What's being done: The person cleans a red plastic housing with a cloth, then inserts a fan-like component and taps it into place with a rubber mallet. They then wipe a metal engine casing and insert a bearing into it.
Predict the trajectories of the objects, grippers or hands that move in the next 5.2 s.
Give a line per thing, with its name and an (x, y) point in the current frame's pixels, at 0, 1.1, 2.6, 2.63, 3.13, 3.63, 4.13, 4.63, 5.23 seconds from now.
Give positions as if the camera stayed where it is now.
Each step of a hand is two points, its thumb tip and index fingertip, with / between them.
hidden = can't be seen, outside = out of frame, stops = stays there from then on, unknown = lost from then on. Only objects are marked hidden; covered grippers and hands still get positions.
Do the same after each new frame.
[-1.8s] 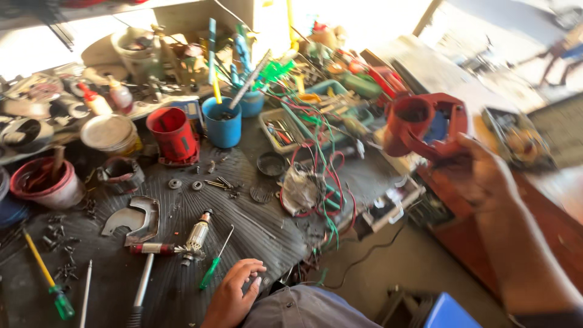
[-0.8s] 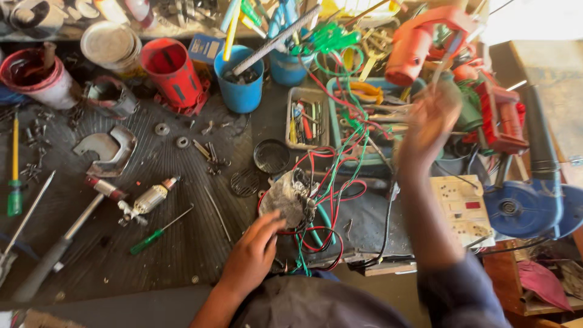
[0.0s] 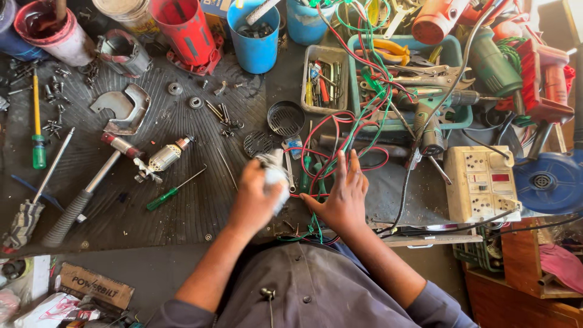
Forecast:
dirty grey-white cloth: (273, 179) (287, 205) (273, 202) (273, 202) (274, 203) (265, 208) (298, 188) (346, 154) (346, 154)
tangle of red and green wires: (346, 150) (425, 143) (400, 174) (398, 175) (407, 124) (418, 125) stops
small green-handled screwdriver: (173, 191) (173, 191) (173, 191) (173, 191) (173, 191) (173, 191) (153, 202) (284, 138) (334, 95)
left hand: (283, 182)/(277, 171) (289, 214)/(282, 196) (274, 208)/(272, 196) (274, 208)/(272, 196) (274, 208)/(271, 194) (262, 204)/(265, 186) (203, 197)/(197, 181) (280, 156)/(271, 148) (182, 188)/(153, 155)
right hand: (305, 197)/(344, 152) (479, 159)/(484, 143) outside outside outside (416, 113)/(437, 80) (313, 203)/(303, 168) (309, 199)/(316, 168) (335, 195)/(342, 170)

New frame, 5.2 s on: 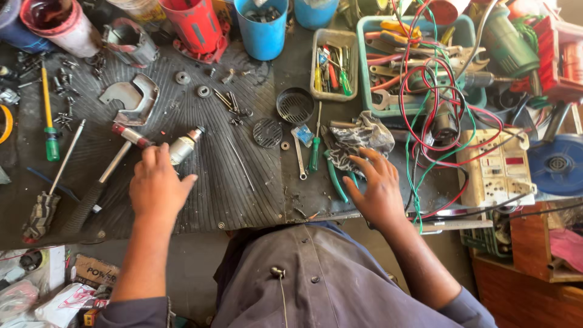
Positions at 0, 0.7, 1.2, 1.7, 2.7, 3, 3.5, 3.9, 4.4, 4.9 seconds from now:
dirty grey-white cloth: (360, 141) (439, 161) (351, 180) (218, 198) (99, 200) (170, 173) (268, 226) (308, 235) (320, 239) (345, 219)
motor armature with fan: (182, 148) (352, 177) (389, 164) stops
red-headed mallet: (108, 173) (108, 173) (108, 173) (108, 173) (127, 185) (127, 205) (224, 196) (311, 165) (313, 165) (350, 157)
left hand: (194, 176)/(164, 144) (355, 188)/(353, 192) (336, 191)/(338, 184) (209, 226)/(241, 197) (102, 229)/(90, 209) (105, 250)/(99, 229) (184, 231)/(191, 208) (296, 203)/(297, 184) (314, 215)/(315, 189) (313, 175)/(326, 159)
right hand: (346, 180)/(353, 155) (463, 166)/(476, 161) (342, 223)/(337, 205) (244, 198)/(241, 177) (132, 228)/(114, 219) (213, 199)/(195, 189) (292, 201)/(289, 201) (325, 219)/(319, 220) (315, 223)/(315, 213) (337, 213)/(347, 201)

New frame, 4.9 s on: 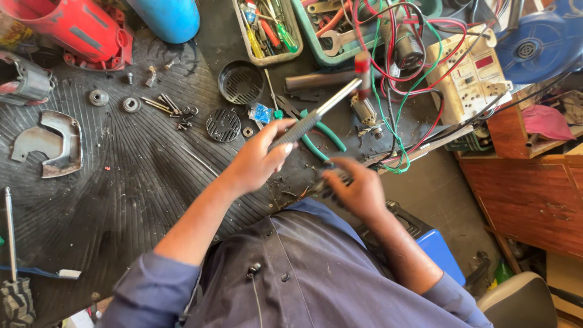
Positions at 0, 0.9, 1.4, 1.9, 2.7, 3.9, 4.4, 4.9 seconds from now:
dirty grey-white cloth: (335, 182) (369, 156) (411, 166) (502, 30) (196, 221) outside (78, 308) (421, 315)
motor armature with fan: (365, 112) (366, 115) (385, 127) outside hidden hidden hidden hidden
red-headed mallet: (319, 113) (337, 96) (333, 96) stops
curved metal blade guard: (50, 143) (50, 143) (50, 143) (50, 143) (50, 143) outside outside hidden
long screwdriver with wrapped handle: (13, 264) (13, 264) (13, 264) (13, 264) (13, 264) outside outside hidden
left hand: (287, 149)/(295, 125) (307, 107)/(314, 96) (304, 110)/(305, 95) (208, 209)/(206, 198) (208, 220)/(210, 176) outside (82, 290)/(114, 268) outside
right hand: (325, 176)/(331, 160) (360, 144)/(379, 122) (388, 170)/(416, 135) (473, 33)/outside (217, 258)/(187, 205) (5, 170)/outside outside (447, 301)/(422, 290)

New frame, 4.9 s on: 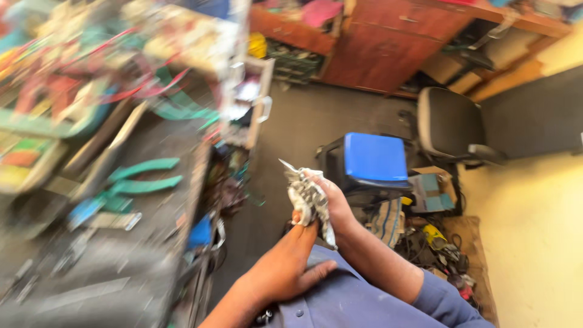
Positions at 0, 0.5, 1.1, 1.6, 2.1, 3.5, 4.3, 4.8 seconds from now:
dirty grey-white cloth: (308, 200) (352, 103) outside outside outside outside outside outside
left hand: (329, 264)/(320, 215) (360, 113)/(352, 103) outside outside outside outside outside outside
right hand: (313, 174)/(298, 186) (391, 98)/(338, 101) outside outside outside outside outside outside

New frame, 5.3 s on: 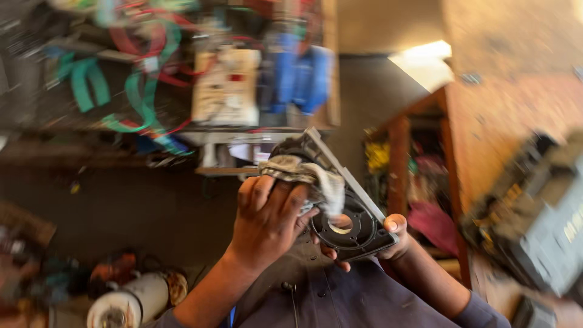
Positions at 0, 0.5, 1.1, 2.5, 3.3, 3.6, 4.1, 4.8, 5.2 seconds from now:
dirty grey-white cloth: (308, 180) (196, 234) (22, 260) outside outside outside outside outside outside
flat metal engine casing plate: (339, 200) (185, 197) outside outside outside outside outside outside outside
left hand: (310, 208)/(304, 185) (176, 216)/(158, 197) outside outside outside outside outside outside outside
right hand: (392, 223)/(319, 229) (259, 218)/(219, 168) (34, 146)/(12, 197) outside outside outside outside outside outside

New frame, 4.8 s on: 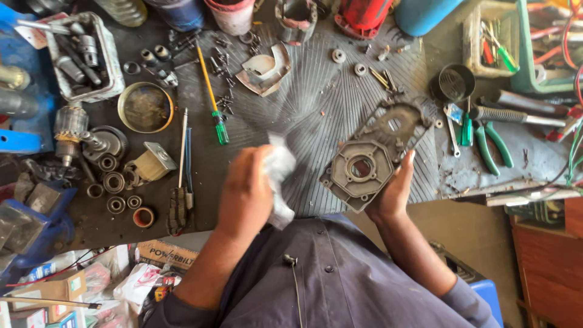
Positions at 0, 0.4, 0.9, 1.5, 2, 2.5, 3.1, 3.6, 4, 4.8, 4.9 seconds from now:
dirty grey-white cloth: (278, 180) (236, 171) (236, 171) (236, 171) (236, 171) (236, 171) (212, 192) (292, 197) (328, 208) (360, 191) (364, 194)
flat metal engine casing plate: (375, 155) (355, 161) (330, 161) (324, 159) stops
steel ball bearing: (114, 182) (114, 182) (114, 182) (189, 186) (255, 188) (294, 183) (310, 177) (342, 191) (370, 200) (380, 179) (384, 177)
left hand: (262, 173)/(270, 147) (341, 224)/(302, 147) (305, 197)/(317, 149) (128, 187)/(112, 181) (244, 194)/(251, 192) (272, 193)/(274, 178) (162, 183)/(167, 171) (305, 194)/(310, 184) (346, 201)/(345, 190) (373, 194)/(365, 178) (383, 197)/(377, 177)
right hand: (413, 152)/(364, 138) (385, 164)/(347, 149) (364, 185)/(401, 155) (305, 188)/(299, 172) (283, 202)/(273, 188) (306, 205)/(302, 186) (317, 183)/(314, 173) (350, 184)/(339, 174) (375, 190)/(359, 185) (384, 195)/(380, 172) (386, 194)/(384, 171)

